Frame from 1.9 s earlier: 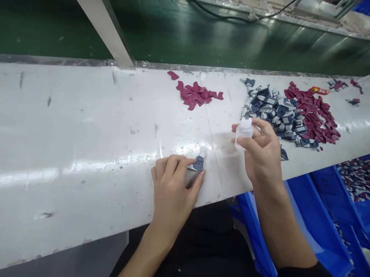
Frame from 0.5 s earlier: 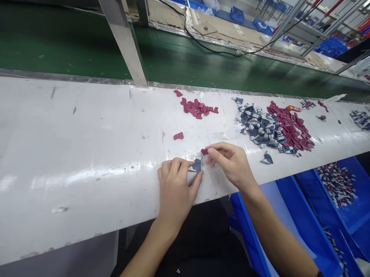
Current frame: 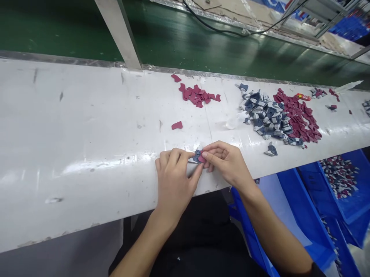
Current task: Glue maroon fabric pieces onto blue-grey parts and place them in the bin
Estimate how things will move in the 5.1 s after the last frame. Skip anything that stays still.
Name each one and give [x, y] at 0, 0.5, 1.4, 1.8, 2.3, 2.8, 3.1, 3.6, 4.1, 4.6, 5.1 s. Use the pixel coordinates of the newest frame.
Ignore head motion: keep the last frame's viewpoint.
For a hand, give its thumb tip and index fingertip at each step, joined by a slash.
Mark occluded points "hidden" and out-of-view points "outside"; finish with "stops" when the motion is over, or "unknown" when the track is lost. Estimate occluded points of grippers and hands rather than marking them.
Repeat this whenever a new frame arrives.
blue-grey plastic part: [196, 157] [194, 158] [195, 161] [224, 174] [239, 186] [243, 181] [242, 175] [248, 177] [241, 176] [254, 182] [278, 189]
maroon fabric piece: [202, 158] [197, 157] [198, 159] [222, 179] [238, 192] [242, 185] [242, 178] [247, 180] [243, 176] [254, 185] [276, 191]
left hand: [199, 162]/[195, 157] [199, 162]/[196, 160] [199, 161]/[197, 158] [216, 176]/[211, 163] [225, 182]/[218, 178] [230, 180]/[222, 180] [228, 175]/[221, 177] [226, 173]/[225, 177] [227, 177]/[223, 178] [243, 187]/[234, 187] [208, 152]/[200, 148]
right hand: [198, 153]/[203, 153] [192, 152]/[202, 157] [194, 153]/[205, 147] [211, 165]/[224, 176] [218, 178]/[223, 183] [225, 172]/[229, 185] [223, 180]/[227, 183] [229, 175]/[235, 184] [220, 184]/[227, 182] [233, 185]/[236, 189] [270, 178]/[268, 188]

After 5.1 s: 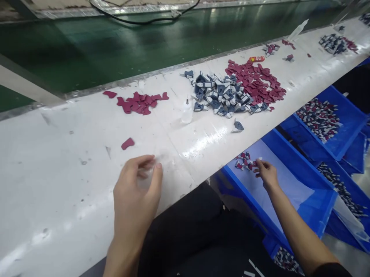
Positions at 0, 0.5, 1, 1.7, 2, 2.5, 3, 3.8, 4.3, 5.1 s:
translucent glue bottle: [187, 113] [187, 113] [187, 113] [178, 126] [193, 136] [185, 149] [186, 148] [189, 151] [182, 154] [200, 123]
maroon fabric piece: [128, 143] [134, 147] [162, 163] hidden hidden hidden hidden hidden hidden [133, 173]
blue-grey plastic part: [238, 127] [238, 127] [201, 148] [167, 159] [165, 164] [164, 167] [163, 166] [160, 167] [159, 168] [155, 167]
left hand: [161, 164]/[155, 161] [136, 150]/[137, 148] [160, 168]/[164, 165] [173, 167]/[158, 164] [163, 171]/[165, 165] [169, 170]/[165, 166] [169, 169]/[166, 166] [170, 169]/[166, 166] [170, 170]/[166, 167] [134, 179]/[130, 166]
right hand: [252, 153]/[254, 163] [268, 144]/[269, 143] [195, 150]/[197, 147] [168, 136]/[177, 126] [182, 139]/[183, 130] [171, 152]/[179, 154] [173, 148]/[182, 153] [175, 153]/[185, 156] [167, 159]/[182, 164] [194, 130]/[199, 112]

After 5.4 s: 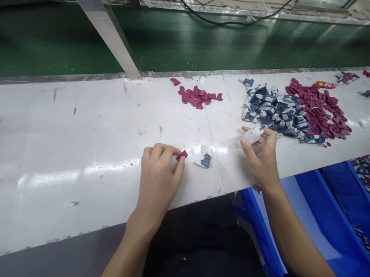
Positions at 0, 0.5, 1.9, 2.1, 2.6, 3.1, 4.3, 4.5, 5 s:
translucent glue bottle: [252, 136] [243, 142] stops
maroon fabric piece: [182, 155] [218, 178] [209, 163] [209, 163] [209, 172] [223, 180] [223, 186] [222, 184] [225, 178]
blue-grey plastic part: [205, 161] [205, 161] [206, 163] [207, 163] [211, 168] [225, 175] [222, 183] [222, 181] [225, 178]
left hand: [180, 157]/[182, 157] [216, 177]/[222, 174] [210, 168]/[210, 164] [211, 167]/[210, 165] [209, 172]/[214, 165] [228, 177]/[225, 172] [228, 187]/[227, 198] [225, 182]/[225, 194] [225, 179]/[224, 196]
right hand: [240, 141]/[253, 132] [238, 173]/[241, 164] [208, 156]/[212, 161] [206, 157]/[214, 156] [209, 168]/[215, 166] [224, 169]/[226, 173] [225, 176]/[228, 182] [223, 176]/[227, 185] [224, 176]/[233, 188]

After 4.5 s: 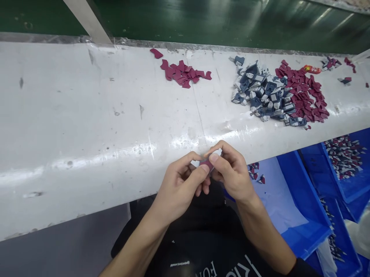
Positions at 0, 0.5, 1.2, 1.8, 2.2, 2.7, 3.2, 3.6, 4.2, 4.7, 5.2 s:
translucent glue bottle: [231, 125] [231, 125] [231, 125] [231, 125] [231, 125] [231, 125] [231, 125] [231, 125] [225, 140] [213, 138] [215, 136]
maroon fabric piece: [207, 164] [210, 159] [223, 160] [253, 170] hidden hidden hidden hidden hidden hidden hidden
blue-grey plastic part: [206, 158] [208, 156] [219, 159] [254, 168] hidden hidden hidden hidden hidden hidden hidden
blue-grey plastic part: hidden hidden hidden hidden hidden [245, 86] [178, 149] [176, 150] [183, 149] stops
left hand: [210, 162]/[210, 174] [211, 159]/[210, 177] [222, 165]/[222, 176] [209, 146]/[204, 145] [202, 151]/[203, 147] [198, 151]/[202, 146] [161, 156]/[166, 137] [180, 156]/[177, 150] [187, 154]/[183, 148] stops
right hand: [207, 153]/[212, 164] [209, 154]/[218, 168] [218, 167]/[226, 170] [250, 163]/[252, 167] [266, 131]/[257, 130] [240, 90]/[236, 85] [185, 157]/[178, 163] [230, 134]/[244, 116] [211, 144]/[216, 134] [200, 137]/[210, 143] [201, 133]/[215, 141]

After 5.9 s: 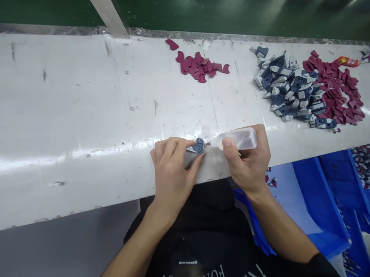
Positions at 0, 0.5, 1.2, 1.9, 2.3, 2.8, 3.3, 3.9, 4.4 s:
translucent glue bottle: [237, 140] [231, 143] [259, 103] [249, 106] stops
blue-grey plastic part: [197, 145] [197, 146] [195, 147] [193, 146] [192, 149] [197, 154] [198, 154] [193, 157] [194, 155]
maroon fabric piece: hidden hidden hidden hidden hidden [218, 154] [208, 150] [196, 154] [198, 154]
left hand: [201, 152]/[198, 147] [200, 152]/[198, 147] [197, 153]/[196, 146] [195, 152]/[193, 146] [196, 153]/[190, 151] [202, 156]/[192, 162] stops
right hand: [223, 137]/[237, 144] [215, 141]/[231, 149] [248, 109]/[260, 95] [197, 87]/[189, 77] [193, 79]/[188, 85] [219, 152]/[216, 157] [204, 148]/[207, 150] [192, 152]/[202, 156] [197, 150]/[201, 154]

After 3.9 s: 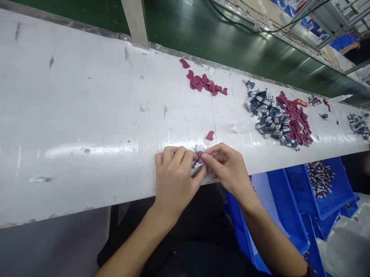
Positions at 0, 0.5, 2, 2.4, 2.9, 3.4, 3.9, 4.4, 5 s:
blue-grey plastic part: [196, 160] [197, 158] [216, 174] [223, 196] [233, 206] [235, 213] [236, 212] [235, 209] [214, 210]
maroon fabric piece: [201, 157] [203, 157] [216, 179] [221, 204] [235, 210] [235, 222] [236, 221] [237, 217] [216, 207]
left hand: [201, 160]/[196, 165] [201, 161]/[198, 164] [213, 183]/[218, 176] [220, 201]/[223, 202] [231, 213]/[231, 212] [234, 217]/[232, 218] [232, 215]/[231, 218] [235, 216]/[231, 216] [214, 197]/[215, 202]
right hand: [198, 154]/[205, 159] [203, 153]/[204, 158] [211, 179]/[219, 182] [221, 196]/[223, 205] [230, 216]/[231, 214] [237, 211]/[233, 219] [239, 213]/[234, 218] [241, 204]/[234, 220] [210, 225]/[216, 207]

